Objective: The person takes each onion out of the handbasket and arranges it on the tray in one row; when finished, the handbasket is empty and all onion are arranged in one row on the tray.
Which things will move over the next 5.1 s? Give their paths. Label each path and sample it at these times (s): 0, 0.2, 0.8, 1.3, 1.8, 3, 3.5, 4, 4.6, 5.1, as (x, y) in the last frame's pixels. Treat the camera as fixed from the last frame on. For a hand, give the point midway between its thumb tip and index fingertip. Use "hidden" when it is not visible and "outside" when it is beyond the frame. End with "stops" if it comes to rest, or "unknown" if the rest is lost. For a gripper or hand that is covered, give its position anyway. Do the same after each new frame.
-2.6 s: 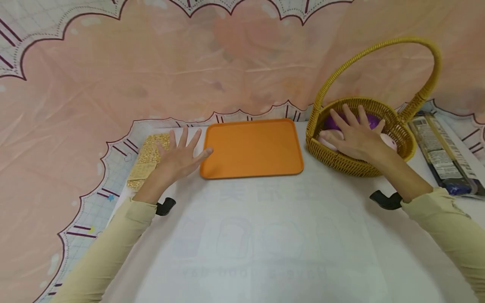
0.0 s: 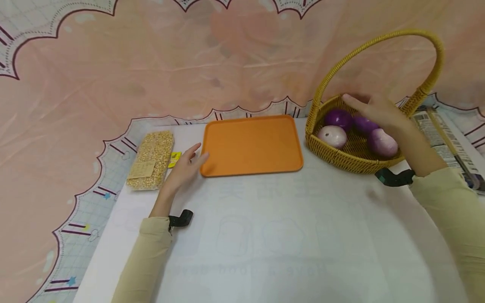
dark purple onion: (339, 120) (339, 120) (339, 120) (339, 120) (339, 120) (338, 126) (338, 126) (339, 126) (347, 110) (345, 116)
right hand: (338, 94) (335, 94) (328, 100) (324, 108) (321, 117) (321, 118) (321, 117) (320, 116) (331, 96) unknown

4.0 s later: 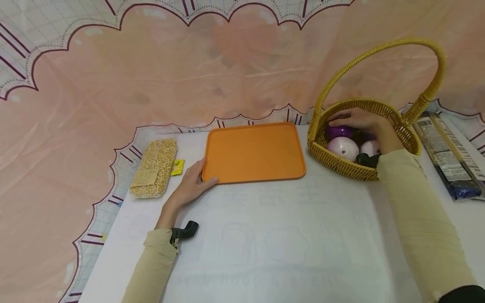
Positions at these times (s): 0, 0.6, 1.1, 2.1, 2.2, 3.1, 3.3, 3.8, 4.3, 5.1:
dark purple onion: (340, 132) (348, 116) (345, 123) (341, 140) (337, 142) (269, 153) (253, 149) (219, 133) (214, 132) (213, 132)
right hand: (322, 122) (332, 102) unknown

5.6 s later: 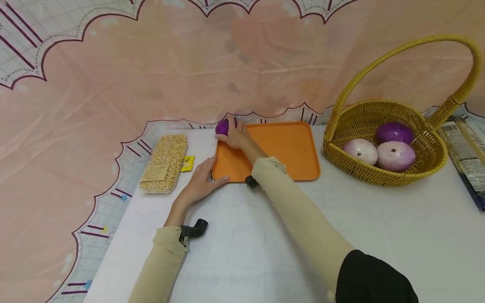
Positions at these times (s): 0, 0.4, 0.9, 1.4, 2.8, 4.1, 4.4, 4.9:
right hand: (217, 126) (216, 126) (220, 131) (263, 144) (353, 124) (347, 108) (345, 116) (344, 130)

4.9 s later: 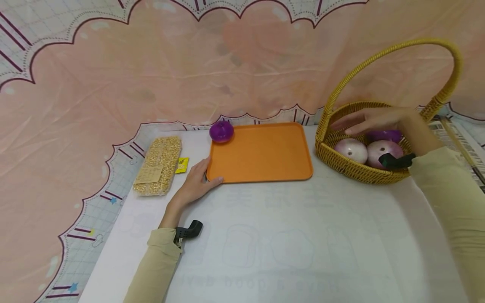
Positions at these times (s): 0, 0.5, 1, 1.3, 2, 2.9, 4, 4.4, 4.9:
pale white onion: (352, 151) (352, 151) (352, 151) (353, 152) (352, 151) (352, 142) (315, 142) (301, 139) (284, 143)
right hand: (335, 132) (336, 139) (336, 147) (335, 150) (332, 149) (340, 137) (307, 134) (294, 132) (278, 135)

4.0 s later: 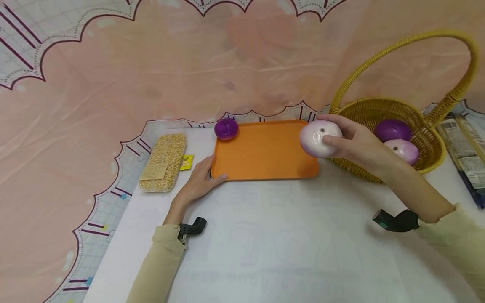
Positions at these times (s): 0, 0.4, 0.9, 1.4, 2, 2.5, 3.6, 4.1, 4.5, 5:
pale white onion: (321, 139) (306, 135) (289, 139) (268, 113) (253, 116) (250, 123) (246, 125) stops
right hand: (312, 130) (298, 128) (282, 132) (261, 110) (247, 112) (244, 118) (242, 120) (240, 121) (244, 114) (248, 105)

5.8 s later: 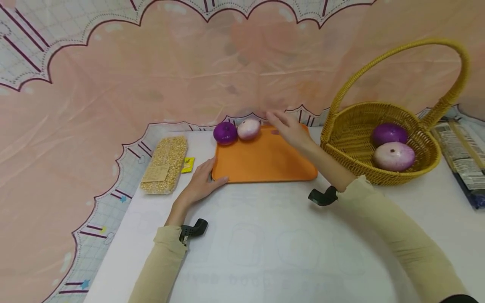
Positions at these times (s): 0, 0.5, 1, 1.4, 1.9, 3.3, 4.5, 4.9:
right hand: (258, 115) (259, 125) (288, 123) (331, 118) (359, 118) (374, 122) (372, 151) (365, 156)

